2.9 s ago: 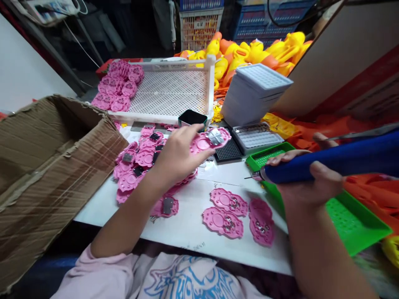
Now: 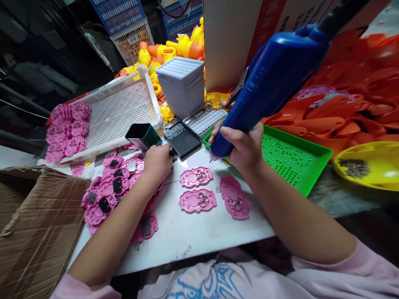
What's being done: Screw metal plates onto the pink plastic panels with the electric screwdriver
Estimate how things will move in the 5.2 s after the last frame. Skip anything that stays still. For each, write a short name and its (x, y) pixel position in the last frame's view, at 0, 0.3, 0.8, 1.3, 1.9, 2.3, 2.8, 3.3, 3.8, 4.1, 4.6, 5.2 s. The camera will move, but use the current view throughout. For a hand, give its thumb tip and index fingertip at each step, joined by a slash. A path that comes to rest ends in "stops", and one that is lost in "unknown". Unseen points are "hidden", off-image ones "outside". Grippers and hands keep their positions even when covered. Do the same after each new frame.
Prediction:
blue electric screwdriver: (265, 87) (265, 87) (271, 81) (254, 97) (242, 109) (240, 113) (242, 109) (196, 70) (188, 76) (189, 77) (188, 78) (205, 114)
pink plastic panel: (196, 177) (196, 177) (202, 174) (202, 173) (202, 172) (202, 172) (200, 173) stops
left hand: (165, 155)/(170, 150) (170, 157)/(175, 152) (203, 181)/(207, 175) (203, 177)/(204, 170) (202, 178)/(203, 173) (202, 178)/(203, 173) (203, 177)/(205, 178) (200, 177)/(204, 181) (198, 180)/(203, 184) stops
right hand: (219, 129)/(225, 125) (219, 128)/(226, 121) (221, 128)/(226, 125) (218, 126)/(227, 126) (215, 130)/(231, 140) (215, 130)/(232, 136) (218, 129)/(221, 132) (179, 93)/(185, 97) (176, 95)/(185, 94) (175, 96)/(185, 95) (175, 95)/(184, 95) (203, 124)/(197, 121)

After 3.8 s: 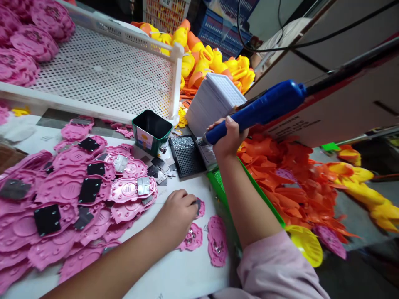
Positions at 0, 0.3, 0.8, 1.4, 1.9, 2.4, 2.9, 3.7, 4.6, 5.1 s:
blue electric screwdriver: (254, 112) (254, 113) (254, 114) (297, 186) (264, 186) (258, 188) (261, 189) (264, 201) (263, 202) (261, 204)
right hand: (228, 118)/(231, 121) (227, 118)/(230, 122) (228, 118)/(230, 121) (281, 191)/(268, 177) (263, 193)/(250, 166) (257, 195)/(253, 170) (255, 193)/(250, 171) (277, 219)/(255, 188) (275, 225)/(250, 192) (273, 226)/(258, 204)

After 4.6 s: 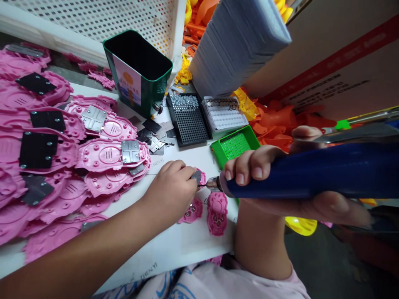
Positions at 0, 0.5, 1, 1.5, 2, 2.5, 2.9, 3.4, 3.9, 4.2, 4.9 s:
blue electric screwdriver: (318, 173) (314, 176) (317, 176) (316, 159) (314, 165) hidden (308, 25) (295, 28) (292, 26) (310, 23) outside
left hand: (196, 186)/(194, 189) (196, 186)/(193, 190) (197, 187)/(194, 189) (193, 186)/(193, 188) (196, 186)/(194, 188) (193, 186)/(190, 189) (187, 189)/(188, 192) (185, 196)/(187, 193) (187, 192)/(187, 193) (189, 190)/(187, 192) (191, 184)/(190, 186)
right hand: (341, 208)/(292, 158) (335, 209)/(308, 176) (342, 213)/(313, 180) (311, 172)/(290, 163) (291, 181)/(267, 161) (324, 142)/(299, 126) (262, 43)/(261, 41) (253, 47)/(254, 48) (246, 50)/(250, 49) (264, 37)/(260, 45) (321, 184)/(297, 168)

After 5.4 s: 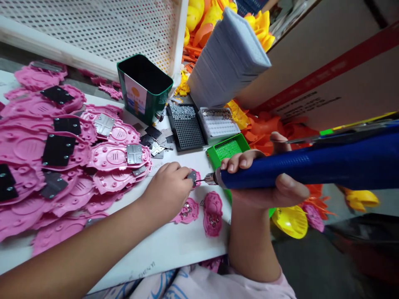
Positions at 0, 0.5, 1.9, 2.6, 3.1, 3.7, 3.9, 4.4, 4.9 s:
blue electric screwdriver: (315, 164) (306, 184) (309, 177) (372, 158) (393, 159) (392, 153) outside (387, 152) (380, 156)
pink plastic panel: (193, 179) (193, 178) outside outside stops
pink plastic panel: (186, 212) (186, 212) (186, 212) (185, 198) (190, 197) stops
small gray metal plate: (192, 177) (192, 177) outside outside stops
small gray metal plate: hidden hidden hidden hidden hidden (178, 172) (178, 172) (174, 171) (183, 180)
left hand: (190, 186)/(189, 188) (190, 186)/(189, 188) outside (183, 207)/(183, 204) (165, 144)/(160, 148) (173, 149)/(177, 153) (168, 156)/(171, 158) (168, 170)/(172, 165) (178, 176)/(185, 180)
right hand: (282, 176)/(271, 162) (267, 196)/(255, 170) (285, 182)/(288, 158) (291, 173)/(286, 145) (306, 175)/(278, 163) (302, 170)/(275, 164) (312, 173)/(277, 166) (302, 171)/(279, 159) (311, 174)/(289, 159)

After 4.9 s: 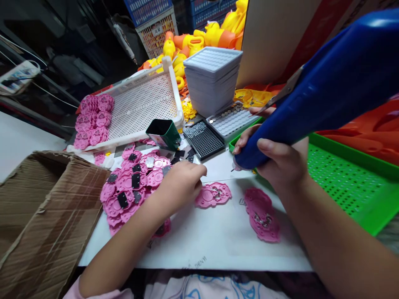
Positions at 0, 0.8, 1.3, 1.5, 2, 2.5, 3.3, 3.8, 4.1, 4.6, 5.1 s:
blue electric screwdriver: (321, 91) (308, 100) (287, 115) (278, 122) (269, 129) (298, 107) (291, 110) (293, 106) (252, 65) (226, 61) (219, 64)
pink plastic panel: (212, 195) (217, 192) (217, 193) (215, 191) (214, 191) (216, 189) (216, 187) (214, 189) (212, 188) (209, 191) (209, 190)
small gray metal plate: (205, 181) (220, 191) (220, 192) (219, 189) (216, 189) (217, 187) (217, 186) (214, 187) (213, 187) (211, 190) (211, 190)
left hand: (195, 178)/(202, 180) (222, 201)/(225, 200) (225, 203)/(223, 200) (223, 200)/(219, 196) (219, 198)/(218, 198) (217, 194)/(219, 190) (218, 194)/(218, 190) (216, 193)/(218, 195) (214, 194)/(218, 197) (209, 195)/(214, 200) (208, 196)/(214, 199)
right hand: (256, 141)/(258, 132) (250, 142)/(259, 124) (249, 142)/(252, 113) (246, 145)/(258, 117) (246, 144)/(258, 117) (247, 140)/(250, 114) (243, 141)/(250, 137) (249, 139)/(248, 110) (218, 104)/(225, 104) (203, 88)/(211, 90) (200, 92)/(208, 93)

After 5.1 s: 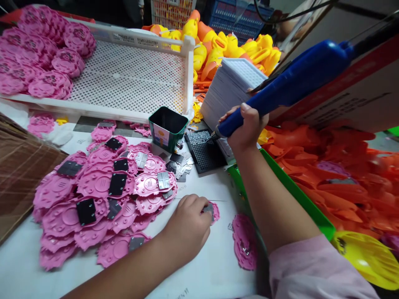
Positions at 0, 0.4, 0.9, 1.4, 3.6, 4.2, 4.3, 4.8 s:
blue electric screwdriver: (284, 87) (282, 88) (351, 150) (321, 200) (309, 90) (324, 219) (321, 218) (311, 217)
pink plastic panel: (208, 212) (209, 211) (210, 211) (212, 212) (210, 234) stops
small gray metal plate: (208, 211) (209, 210) (210, 210) (211, 211) (212, 219) stops
left hand: (205, 217)/(209, 222) (205, 218)/(210, 223) (209, 217)/(212, 223) (212, 219)/(213, 220) (206, 225)/(205, 217) (208, 224)/(207, 217) stops
right hand: (243, 104)/(245, 109) (242, 104)/(243, 109) (307, 161)/(294, 130) (306, 211)/(285, 203) (268, 101)/(253, 112) (308, 231)/(286, 183) (303, 228)/(284, 184) (300, 230)/(284, 198)

